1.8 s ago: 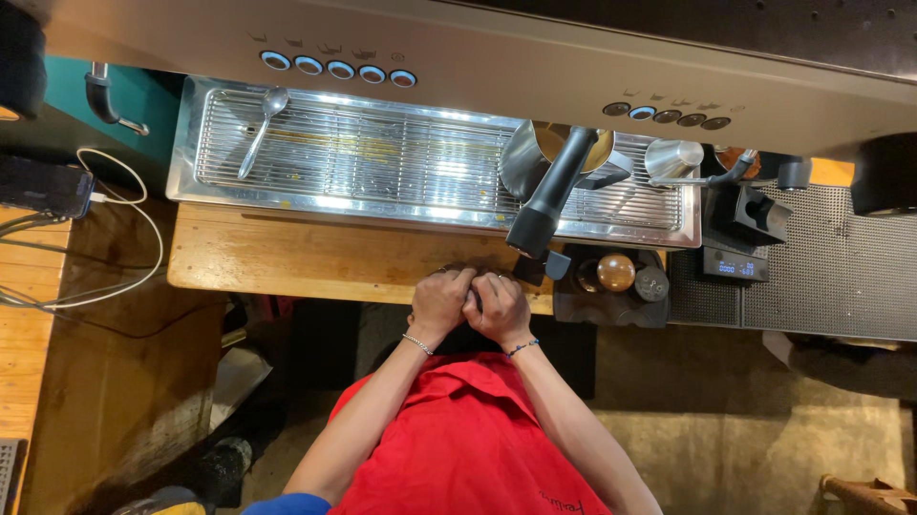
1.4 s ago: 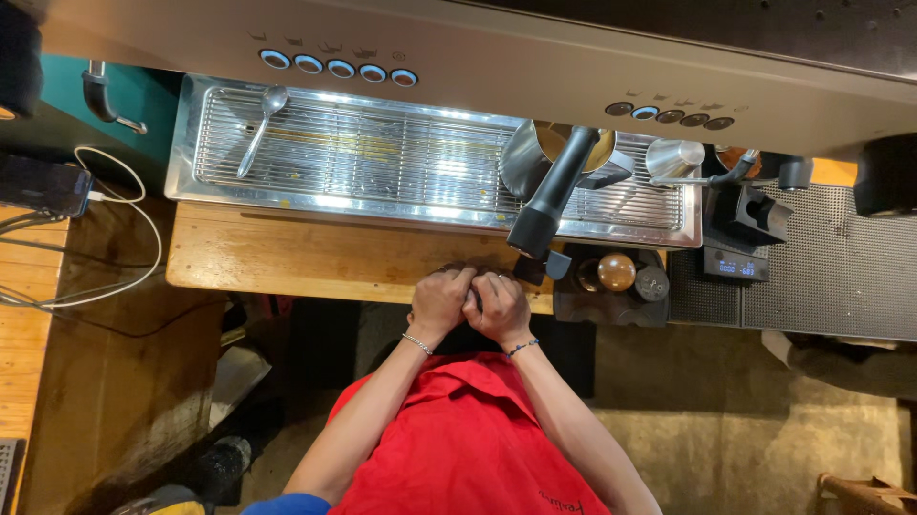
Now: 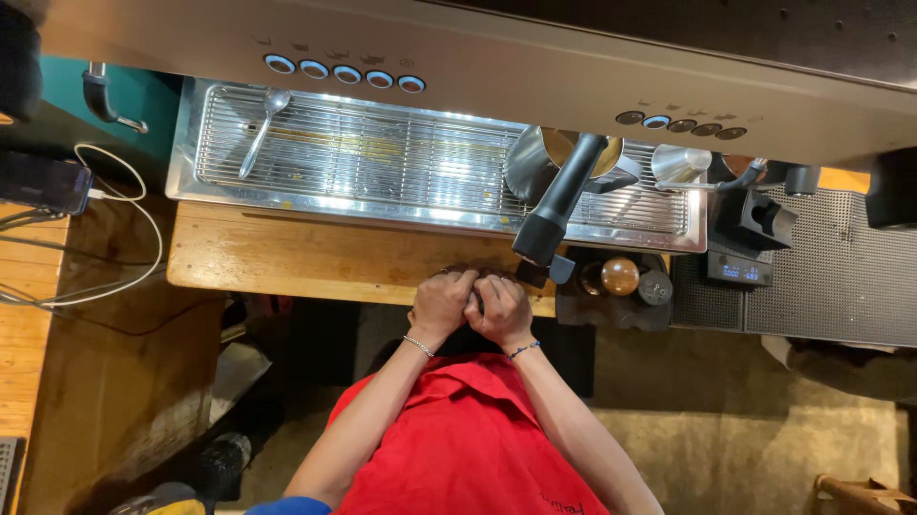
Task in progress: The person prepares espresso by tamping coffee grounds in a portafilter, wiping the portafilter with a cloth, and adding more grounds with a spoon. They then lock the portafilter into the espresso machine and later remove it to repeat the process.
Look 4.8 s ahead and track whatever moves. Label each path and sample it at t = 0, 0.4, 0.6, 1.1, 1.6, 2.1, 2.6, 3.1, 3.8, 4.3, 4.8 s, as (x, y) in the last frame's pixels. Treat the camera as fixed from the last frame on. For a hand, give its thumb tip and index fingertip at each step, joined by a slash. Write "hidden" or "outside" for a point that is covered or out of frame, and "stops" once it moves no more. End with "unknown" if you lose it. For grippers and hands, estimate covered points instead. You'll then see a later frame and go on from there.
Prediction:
steel pitcher: (556, 160) (556, 160) (556, 160) (556, 160) (556, 160) (556, 160) (556, 160) (556, 160) (556, 160) (595, 172) (636, 177)
left hand: (468, 288)/(473, 280) (469, 287)/(473, 279) (469, 288)/(473, 280) (470, 289)/(473, 278) (469, 291)/(472, 278) (470, 289)/(473, 278) (471, 289)/(473, 280) (471, 285)/(472, 281) (485, 278)/(477, 279) stops
right hand: (471, 295)/(476, 290) (470, 294)/(477, 291) (471, 294)/(477, 291) (472, 295)/(477, 291) (472, 294)/(478, 293) (473, 295)/(478, 294) (472, 295)/(478, 292) (473, 294)/(478, 294) (642, 184)/(630, 171) (645, 216)/(641, 201) (695, 221)/(694, 210)

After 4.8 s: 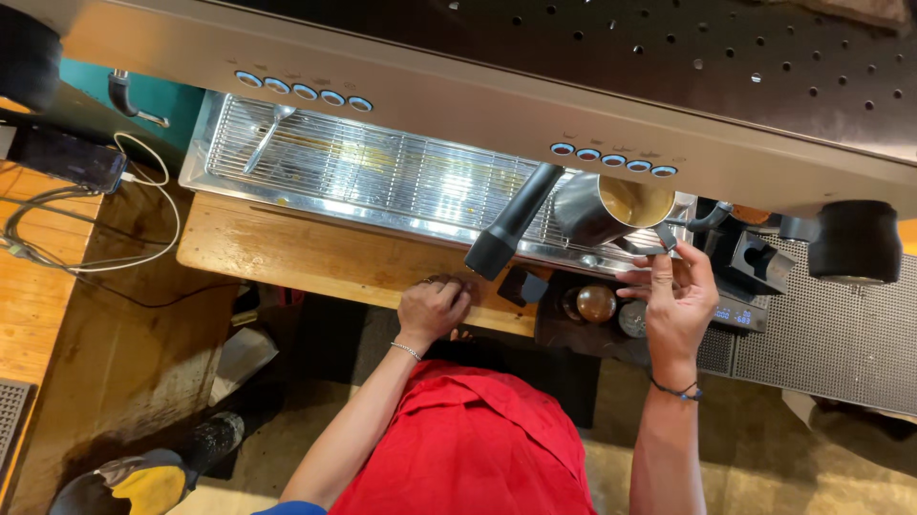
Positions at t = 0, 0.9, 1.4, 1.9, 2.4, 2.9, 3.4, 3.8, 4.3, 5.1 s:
portafilter with black handle: (527, 202) (493, 181) (342, 254) (9, 416) outside (111, 498) (112, 495) (130, 495) outside outside
yellow and brown cloth: (143, 482) (143, 482) (143, 482) (145, 491) outside outside outside outside outside outside
left hand: (466, 290)/(456, 291) (465, 289)/(456, 290) (391, 326)/(381, 333) (171, 475)/(93, 508) outside outside outside outside outside outside
right hand: (663, 253)/(665, 242) (471, 153)/(482, 183) (304, 304)/(328, 301) (26, 476)/(41, 457) outside (126, 495)/(126, 476) (126, 496)/(133, 475) (140, 503)/(156, 479) outside outside

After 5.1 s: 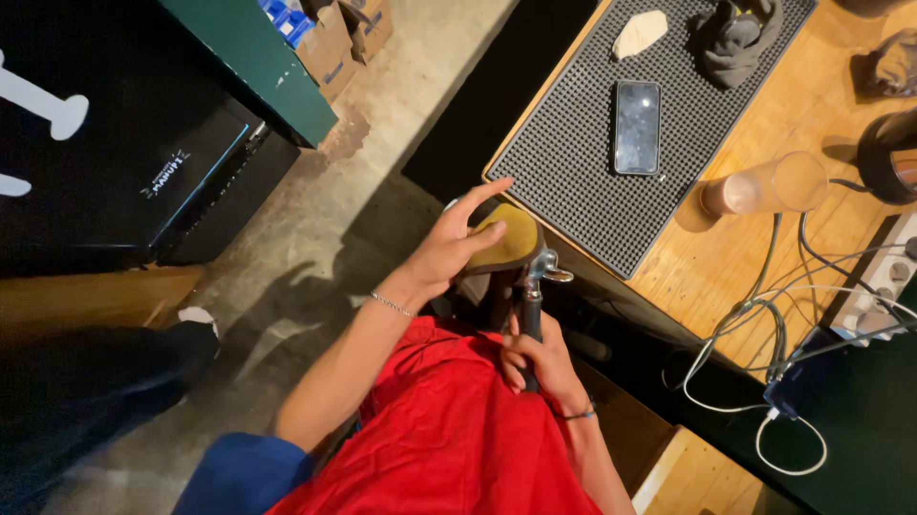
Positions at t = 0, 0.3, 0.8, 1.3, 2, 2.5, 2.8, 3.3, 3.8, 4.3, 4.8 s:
portafilter with black handle: (532, 298) (555, 320) (548, 344) (550, 307) (606, 329) (679, 428) outside outside outside outside outside
yellow and brown cloth: (502, 246) (524, 258) (549, 280) (510, 300) (479, 291) (479, 264) (471, 266) (471, 266) (471, 266) hidden hidden
left hand: (509, 228)/(510, 179) (503, 286)/(543, 276) (539, 273)/(547, 295) (521, 267)/(528, 264) (464, 237)/(458, 219) (481, 264)/(499, 247) (560, 422)/(620, 444) outside outside outside outside
right hand: (500, 341)/(509, 338) (540, 380)/(546, 362) (541, 403)/(543, 381) (540, 367)/(543, 356) (551, 382)/(568, 371) (581, 470)/(599, 461) outside outside outside outside outside

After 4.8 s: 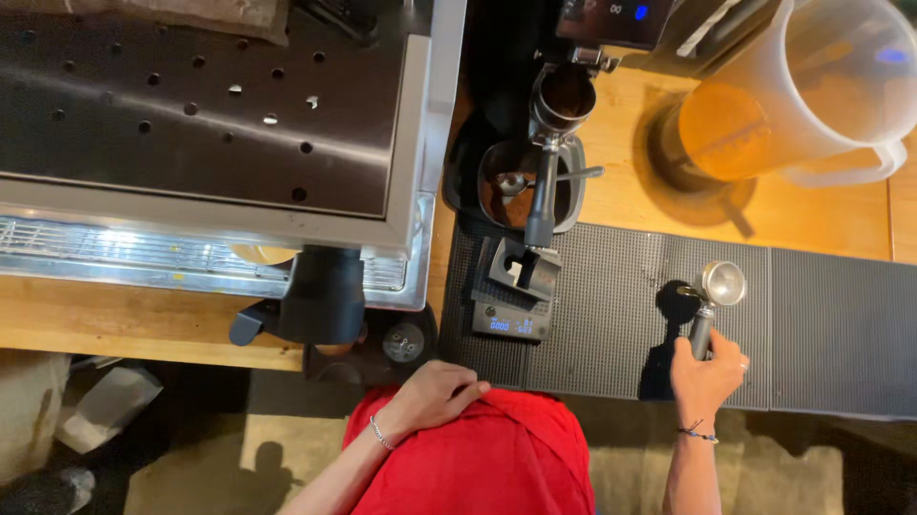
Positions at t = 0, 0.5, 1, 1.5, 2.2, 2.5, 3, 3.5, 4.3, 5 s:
portafilter with black handle: (552, 150) (552, 150) (554, 153) (569, 162) (587, 331) (581, 332) (569, 281) (552, 282) stops
metal dosing ring: (565, 93) (565, 93) (568, 97) (568, 118) (579, 303) (575, 303) (549, 264) (527, 269) stops
left hand: (487, 386)/(457, 399) (504, 371)/(474, 380) (502, 368)/(475, 381) (505, 372)/(478, 384) (558, 307)/(577, 215) (540, 294)/(552, 211) (471, 345)/(500, 361) (499, 356)/(491, 374) stops
right hand: (689, 345)/(694, 340) (674, 280)/(687, 272) (535, 189)/(533, 189) (554, 205)/(563, 207) (577, 366)/(581, 369) (576, 372)/(579, 372) (582, 312)/(586, 311) (577, 308)/(571, 305) (565, 168)/(574, 161) (571, 175)/(568, 169)

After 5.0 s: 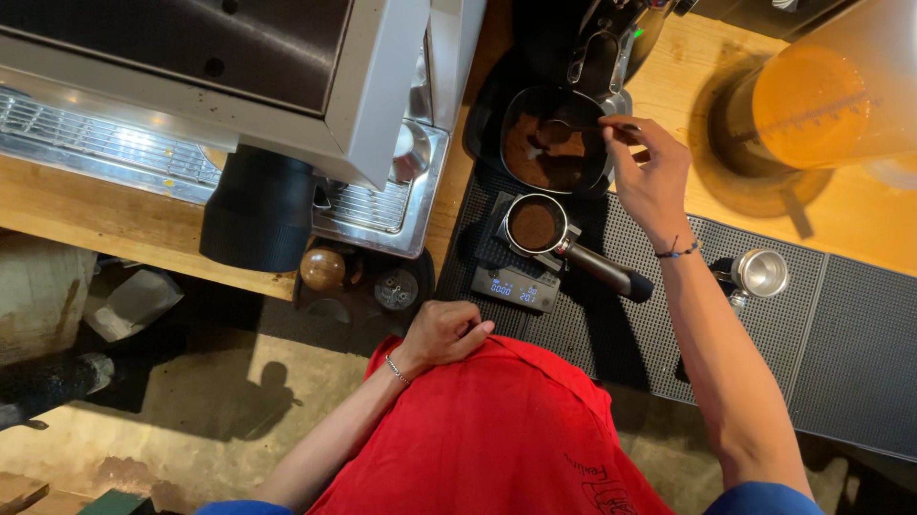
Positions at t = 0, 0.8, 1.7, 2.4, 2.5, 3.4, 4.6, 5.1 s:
portafilter with black handle: (567, 249) (562, 249) (311, 351) (327, 346) (338, 353) (349, 344) stops
metal dosing ring: (536, 223) (537, 224) (323, 324) (346, 323) (363, 324) (410, 339) (457, 315) (457, 315)
metal spoon: (585, 130) (579, 149) stops
round black coffee distributor: (396, 288) (396, 288) (396, 288) (396, 288) (396, 288) (396, 288) (301, 328) (283, 327)
left hand: (493, 325)/(473, 332) (490, 333)/(474, 339) (242, 392)/(258, 383) (261, 414)/(297, 386) (304, 416)/(338, 384) (345, 393)/(339, 405) (344, 392)/(340, 402) (335, 398)/(335, 403)
right hand: (604, 127)/(602, 120) (564, 294)/(581, 299) (296, 364)/(293, 382) (312, 355)/(305, 370) (323, 349)/(316, 366) (346, 357)/(400, 322) (312, 348)/(269, 329) (295, 371)/(253, 334)

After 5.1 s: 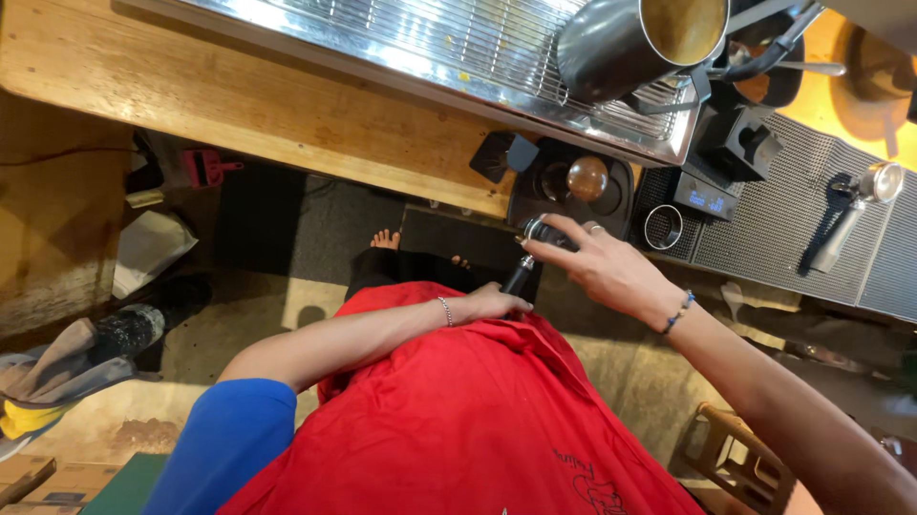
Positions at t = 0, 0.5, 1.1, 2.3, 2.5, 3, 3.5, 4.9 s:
round black coffee distributor: (552, 236) (552, 235) (589, 244) (617, 199) stops
tamper with wooden knob: (585, 179) (585, 179) (585, 179) (550, 224) (553, 217) (553, 222) hidden (587, 174)
left hand: (534, 311)/(523, 317) (535, 308)/(524, 316) (533, 307)/(525, 317) (524, 306)/(518, 299) (516, 313)/(509, 309) (513, 301)/(510, 305) (522, 295)/(525, 297) (490, 271)/(459, 272)
right hand: (576, 276)/(531, 244) (572, 256)/(533, 236) (563, 262)/(591, 204) (548, 257)/(547, 240) (536, 237)/(548, 229) (552, 240)/(559, 237) (542, 285)/(546, 286) (477, 285)/(483, 298)

